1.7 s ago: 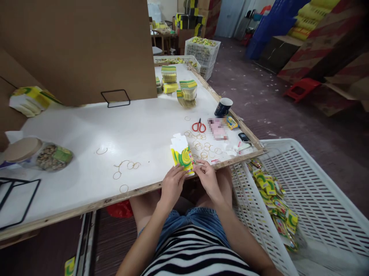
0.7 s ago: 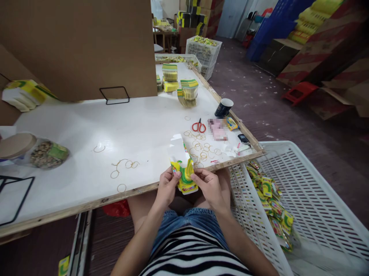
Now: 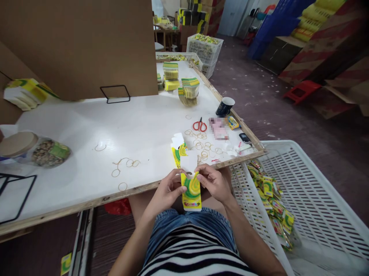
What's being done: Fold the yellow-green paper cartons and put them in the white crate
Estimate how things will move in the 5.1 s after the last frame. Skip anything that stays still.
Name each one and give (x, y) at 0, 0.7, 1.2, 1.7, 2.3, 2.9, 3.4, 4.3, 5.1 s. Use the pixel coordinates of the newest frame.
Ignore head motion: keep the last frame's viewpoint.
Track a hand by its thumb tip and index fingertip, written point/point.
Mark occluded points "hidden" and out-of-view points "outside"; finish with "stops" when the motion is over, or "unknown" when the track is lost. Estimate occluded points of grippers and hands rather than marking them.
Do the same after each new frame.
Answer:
yellow-green paper carton: (191, 186) (191, 184) (193, 182) (247, 151) hidden hidden hidden hidden hidden
yellow-green paper carton: hidden (182, 151) (182, 151) (182, 151) (187, 153) (187, 172) (189, 176) (190, 179) (256, 146)
left hand: (189, 188)/(187, 175) (190, 182)/(189, 166) (192, 181)/(191, 166) (190, 172)/(188, 157) (186, 172)/(182, 157) (186, 172)/(188, 167) (187, 180)/(181, 161) (189, 178)/(188, 164) (191, 168)/(190, 156)
right hand: (197, 176)/(195, 174) (196, 177)/(194, 166) (195, 173)/(191, 164) (242, 161)/(240, 157) (196, 160)/(197, 160) (192, 173)/(191, 171) (193, 175)/(193, 161) (194, 173)/(193, 164) (244, 162)/(243, 163)

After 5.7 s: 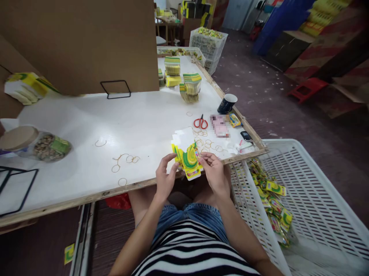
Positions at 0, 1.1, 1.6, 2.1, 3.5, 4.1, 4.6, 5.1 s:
yellow-green paper carton: (190, 159) (186, 167) (189, 178) (190, 184) (189, 180) (257, 175) hidden hidden
yellow-green paper carton: hidden hidden hidden (182, 151) (182, 151) (184, 153) (187, 167) (185, 168)
left hand: (179, 163)/(177, 156) (182, 167)/(177, 158) (187, 180)/(185, 165) (188, 182)/(185, 164) (188, 179)/(186, 164) (186, 170)/(187, 158) (182, 167)/(187, 158) (184, 167)/(184, 160)
right hand: (198, 159)/(199, 156) (191, 168)/(192, 168) (194, 171)/(191, 165) (198, 167)/(195, 164) (193, 169)/(191, 166) (194, 161)/(196, 156) (193, 169)/(194, 164) (191, 172)/(191, 173)

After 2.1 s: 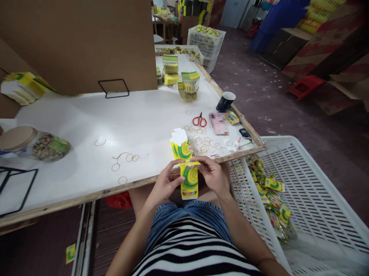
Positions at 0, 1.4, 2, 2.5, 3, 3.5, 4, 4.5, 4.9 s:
yellow-green paper carton: (189, 180) (188, 177) (255, 171) hidden hidden hidden hidden hidden hidden
yellow-green paper carton: (182, 148) (182, 148) (184, 151) (186, 164) (185, 165) (188, 180) (189, 176) (189, 177) (249, 146)
left hand: (187, 178)/(184, 162) (188, 176)/(186, 161) (185, 167)/(186, 156) (181, 164)/(187, 155) (183, 164)/(183, 157) (187, 181)/(185, 165) (188, 177)/(185, 162) (189, 177)/(186, 160) (187, 168)/(186, 153)
right hand: (198, 164)/(194, 161) (192, 166)/(190, 163) (193, 158)/(195, 154) (193, 166)/(193, 162) (190, 169)/(190, 170) (193, 171)/(190, 166) (199, 163)/(196, 158) (192, 168)/(191, 161) (242, 159)/(240, 153)

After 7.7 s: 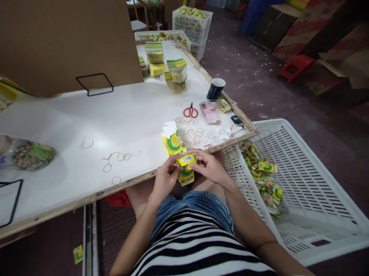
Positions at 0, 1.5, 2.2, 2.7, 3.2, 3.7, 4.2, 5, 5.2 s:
yellow-green paper carton: (174, 141) (174, 142) (170, 160) (172, 159) (176, 166) (182, 178) (179, 169) (182, 167) (184, 165)
left hand: (184, 168)/(183, 156) (175, 159)/(172, 146) (169, 157)/(171, 153) (173, 165)/(159, 148) (174, 167)/(169, 149) (180, 174)/(176, 166) (177, 165)/(176, 155) (180, 162)/(179, 151) (181, 159)/(181, 149)
right hand: (191, 163)/(188, 154) (186, 147)/(187, 145) (178, 161)/(179, 161) (183, 160)/(183, 144) (184, 164)/(181, 148) (187, 161)/(185, 168) (189, 158)/(182, 156) (186, 155)/(184, 150) (197, 150)/(195, 146)

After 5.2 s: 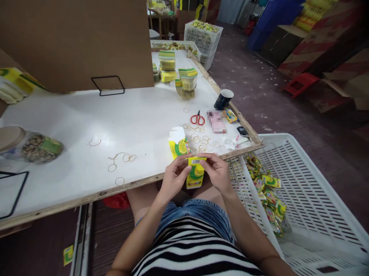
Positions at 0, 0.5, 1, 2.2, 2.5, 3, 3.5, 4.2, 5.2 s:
yellow-green paper carton: (179, 144) (182, 149) (184, 160) (187, 175) (187, 178) (186, 173) (189, 177) (251, 145) (249, 141)
yellow-green paper carton: hidden hidden hidden hidden hidden (178, 147) (178, 147) (178, 147) (185, 164)
left hand: (190, 165)/(191, 155) (185, 165)/(187, 157) (178, 160)/(180, 149) (186, 173)/(182, 159) (186, 177)/(179, 155) (185, 169)/(184, 157) (188, 173)/(186, 159) (182, 163)/(184, 153) (182, 161)/(182, 156)
right hand: (206, 158)/(205, 153) (192, 154)/(193, 151) (193, 160)/(194, 157) (192, 165)/(190, 158) (192, 163)/(191, 166) (190, 167)/(188, 155) (194, 163)/(192, 161) (210, 154)/(213, 151) (188, 165)/(188, 162)

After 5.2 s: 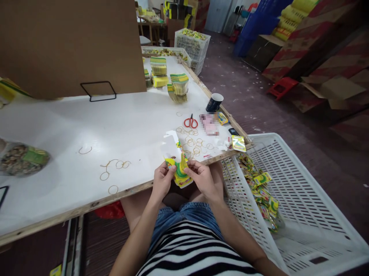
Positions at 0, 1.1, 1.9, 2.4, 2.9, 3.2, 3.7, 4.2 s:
yellow-green paper carton: (239, 143) (239, 143) (239, 143) (238, 141) (299, 159) hidden hidden hidden
yellow-green paper carton: (180, 169) (188, 180) (196, 178) hidden hidden hidden hidden hidden
yellow-green paper carton: hidden (175, 149) (175, 149) (175, 149) (175, 149) (175, 149) (183, 159) (179, 166)
left hand: (177, 165)/(178, 160) (186, 176)/(183, 164) (191, 174)/(187, 161) (186, 166)/(182, 153) (181, 167)/(177, 154) (181, 170)/(181, 157) (177, 164)/(174, 155) (177, 165)/(179, 162)
right hand: (183, 169)/(184, 166) (198, 164)/(191, 163) (193, 164)/(187, 162) (236, 153)/(234, 150) (256, 158)/(265, 152) (200, 157)/(199, 151) (192, 158)/(192, 156) (185, 167)/(184, 165)

